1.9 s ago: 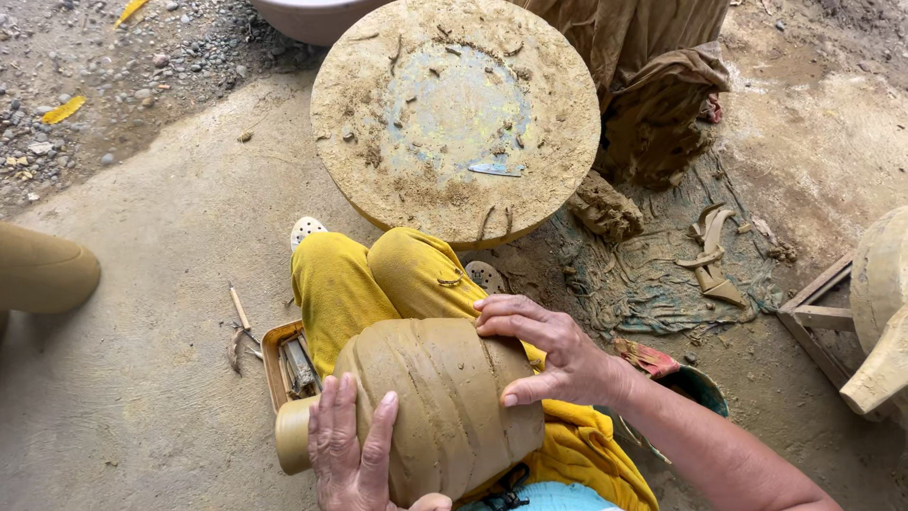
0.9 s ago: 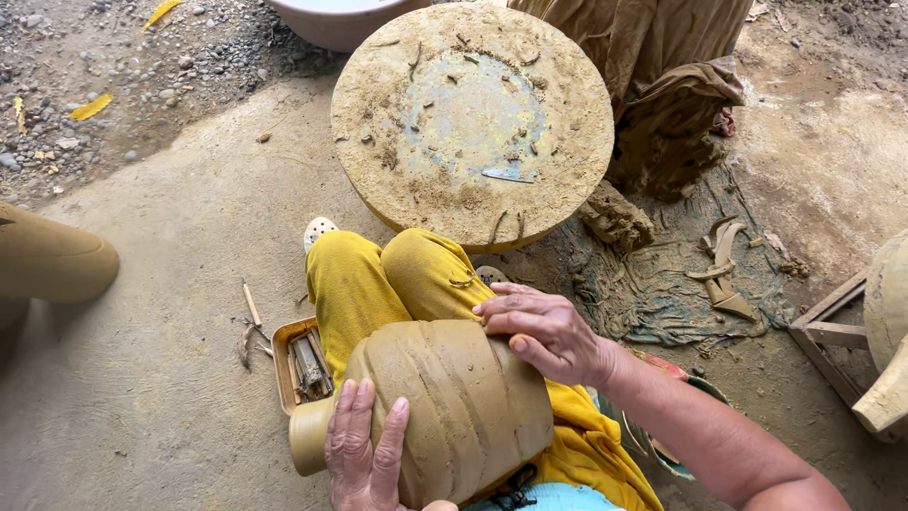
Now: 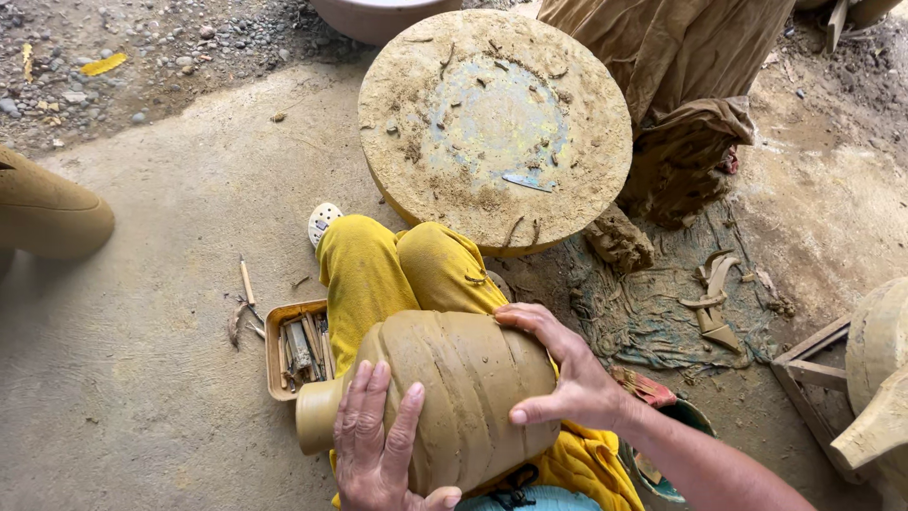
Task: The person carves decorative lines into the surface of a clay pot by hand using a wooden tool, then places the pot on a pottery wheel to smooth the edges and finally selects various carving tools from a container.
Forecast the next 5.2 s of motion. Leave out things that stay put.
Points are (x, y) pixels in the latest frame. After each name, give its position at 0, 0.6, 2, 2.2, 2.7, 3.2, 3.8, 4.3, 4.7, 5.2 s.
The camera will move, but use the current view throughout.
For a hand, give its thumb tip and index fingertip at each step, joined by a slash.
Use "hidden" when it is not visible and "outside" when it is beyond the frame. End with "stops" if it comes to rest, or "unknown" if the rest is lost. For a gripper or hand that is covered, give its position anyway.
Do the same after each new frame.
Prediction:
carved clay vase: (440, 400) (437, 386) (437, 373) (431, 376) (441, 405) (447, 408) (433, 409) (442, 410) stops
left hand: (458, 492)/(414, 388) (451, 472)/(411, 377) (429, 504)/(384, 386) outside/(388, 450) (462, 488)/(416, 408) (467, 484)/(414, 399) (459, 491)/(403, 413) (459, 494)/(410, 427) (461, 492)/(402, 417) (406, 483)/(361, 353)
right hand: (508, 418)/(498, 323) (480, 299)/(476, 289) (559, 317)/(505, 296) (554, 355)/(504, 316) (538, 429)/(483, 322) (525, 426)/(505, 356) (542, 474)/(520, 429) (497, 335)/(479, 320) (501, 356)/(476, 325) (570, 343)/(532, 312)

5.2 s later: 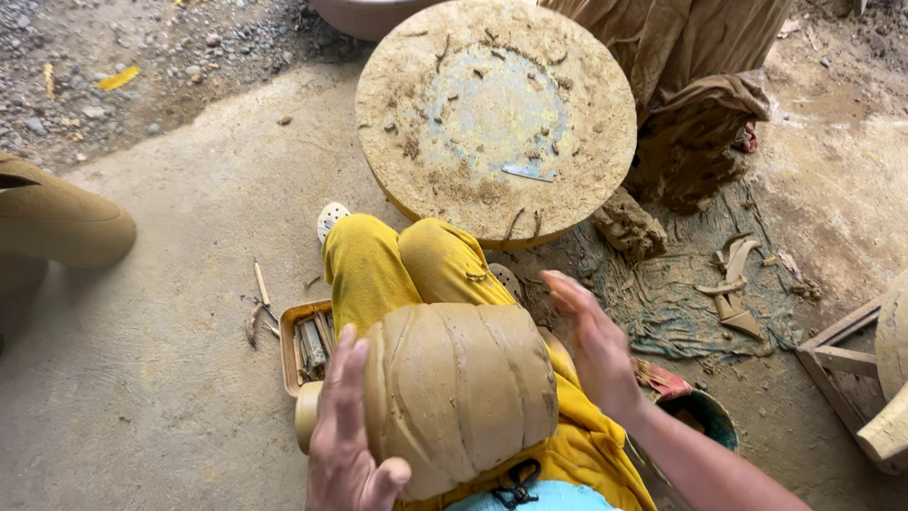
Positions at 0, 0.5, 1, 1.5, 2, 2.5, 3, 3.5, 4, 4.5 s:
carved clay vase: (443, 397) (437, 371) (446, 389) (446, 390) (449, 400) (438, 398) (441, 330) (461, 279) (442, 149) (498, 239)
left hand: (403, 471)/(358, 346) (415, 476)/(412, 451) (414, 446)/(411, 432) (445, 482)/(413, 428) (460, 501)/(413, 412) outside/(427, 437) (354, 453)/(388, 410) (267, 375)/(341, 302) (313, 182)/(381, 139) (391, 249)/(452, 223)
right hand: (571, 327)/(533, 298) (585, 331)/(515, 312) (538, 402)/(488, 297) (531, 403)/(499, 319) (542, 459)/(528, 446) (496, 430)/(477, 336) (458, 240)/(444, 263) (575, 215)/(509, 220) (581, 126)/(519, 122) (576, 212)/(527, 213)

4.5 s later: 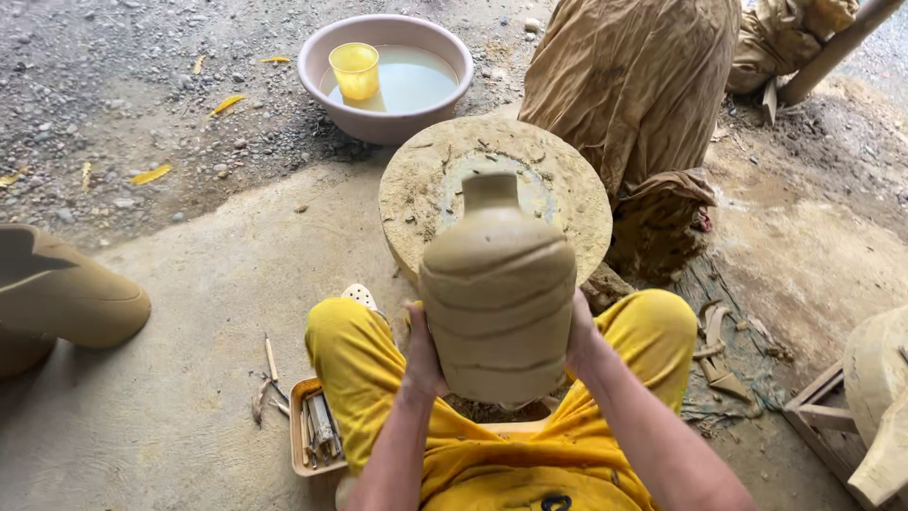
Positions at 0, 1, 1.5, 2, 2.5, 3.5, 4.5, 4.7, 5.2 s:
carved clay vase: (497, 295) (491, 375) (508, 357) (513, 367) (565, 383) (553, 386) (541, 394) stops
left hand: (405, 304)/(457, 283) (432, 348)/(484, 338) (433, 344)/(491, 340) (426, 357)/(486, 350) (478, 358)/(509, 341) (450, 366)/(497, 370) (452, 367)/(500, 371) (452, 370)/(501, 374) (445, 369)/(490, 371)
right hand: (562, 271)/(521, 273) (531, 415)/(568, 326) (580, 321)/(563, 301) (595, 334)/(549, 330) (654, 379)/(636, 343) (647, 441)/(607, 423) (605, 492)/(590, 438) (554, 504)/(539, 449) (619, 474)/(593, 451)

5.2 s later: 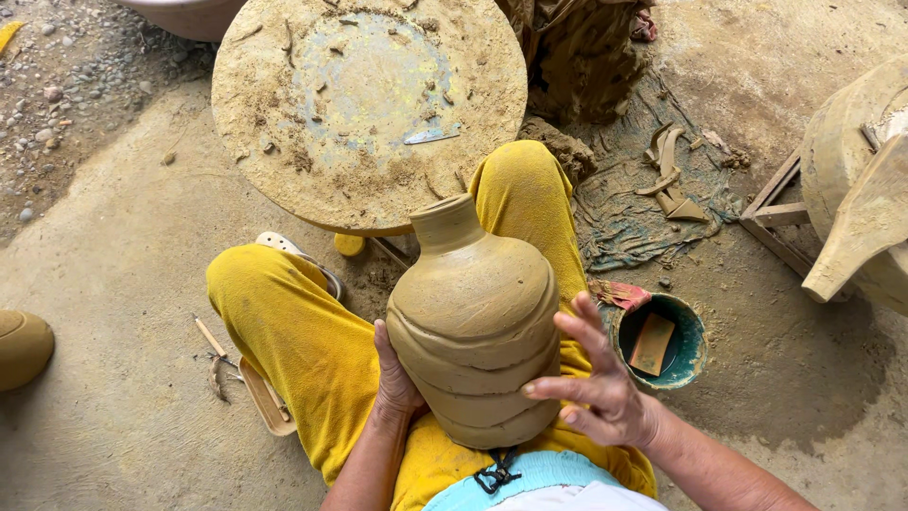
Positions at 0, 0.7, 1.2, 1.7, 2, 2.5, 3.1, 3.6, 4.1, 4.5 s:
carved clay vase: (472, 331) (478, 329) (484, 331) (509, 295) (421, 29) (405, 35) (376, 25) stops
round pottery wheel: (369, 97) (369, 97) (369, 97) (369, 97) (369, 97) (369, 97) (369, 97) (371, 95) (372, 109) (328, 118)
left hand: (372, 323)/(430, 304) (382, 325)/(440, 307) (383, 323)/(442, 305) (381, 292)/(419, 226) (256, 34)/(323, 20) (285, 33)/(321, 10) (293, 190)/(259, 220) (380, 205)/(364, 223) (353, 226)/(369, 240) (388, 217)/(373, 238)
right hand: (563, 405)/(535, 386) (498, 392)/(543, 308) (578, 331)/(611, 248) (649, 305)/(610, 238) outside outside (470, 140)/(476, 125) (453, 207)/(456, 176) (493, 139)/(476, 108) (464, 142)/(455, 134)

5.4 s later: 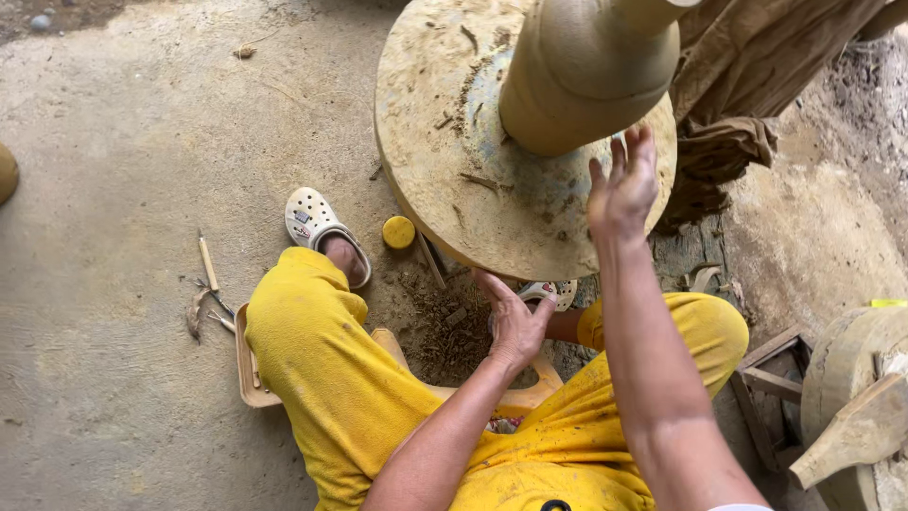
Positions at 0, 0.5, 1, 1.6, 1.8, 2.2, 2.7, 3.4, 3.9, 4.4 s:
round pottery wheel: (525, 131) (524, 130) (535, 127) (547, 123) (542, 131) (536, 132) (551, 129) (533, 127) stops
left hand: (556, 301)/(477, 273) (583, 350)/(551, 302) (572, 340)/(550, 346) (445, 252)/(414, 234) (429, 247)/(376, 243) (448, 248)/(392, 248) (479, 268)/(431, 259) (573, 326)/(503, 278) (548, 329)/(529, 294) (513, 305)/(466, 273)
right hand: (636, 145)/(637, 122) (579, 160)/(619, 130) (563, 138)/(664, 109) (508, 143)/(613, 137) (509, 165)/(605, 137) (562, 184)/(605, 147) (579, 195)/(593, 162) (606, 129)/(670, 105) (645, 157)/(650, 129) (645, 160)/(637, 145)

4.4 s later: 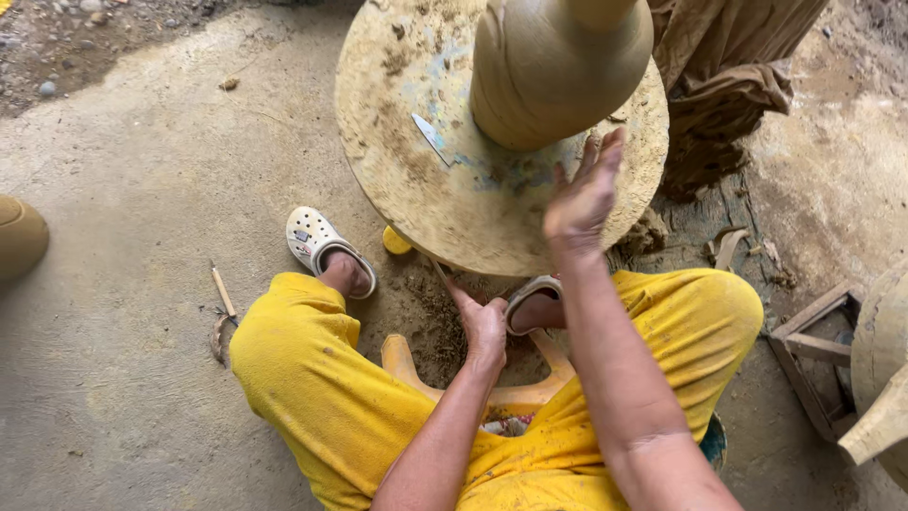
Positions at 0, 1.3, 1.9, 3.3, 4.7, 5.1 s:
carved clay vase: (556, 62) (589, 41) (577, 36) (545, 96) stops
round pottery wheel: (501, 122) (517, 124) (509, 117) (545, 132) stops
orange plastic tub of carving tools: (243, 407) (243, 407) (243, 407) (285, 364) outside outside
left hand: (506, 305)/(458, 276) (477, 391)/(471, 364) (478, 391)/(472, 363) (289, 401)/(272, 416) (328, 484)/(327, 456) outside/(301, 505)
right hand: (619, 147)/(615, 129) (573, 112)/(637, 91) (563, 129)/(621, 105) (602, 249)/(599, 233) (541, 443)/(516, 376) (541, 483)/(510, 402)

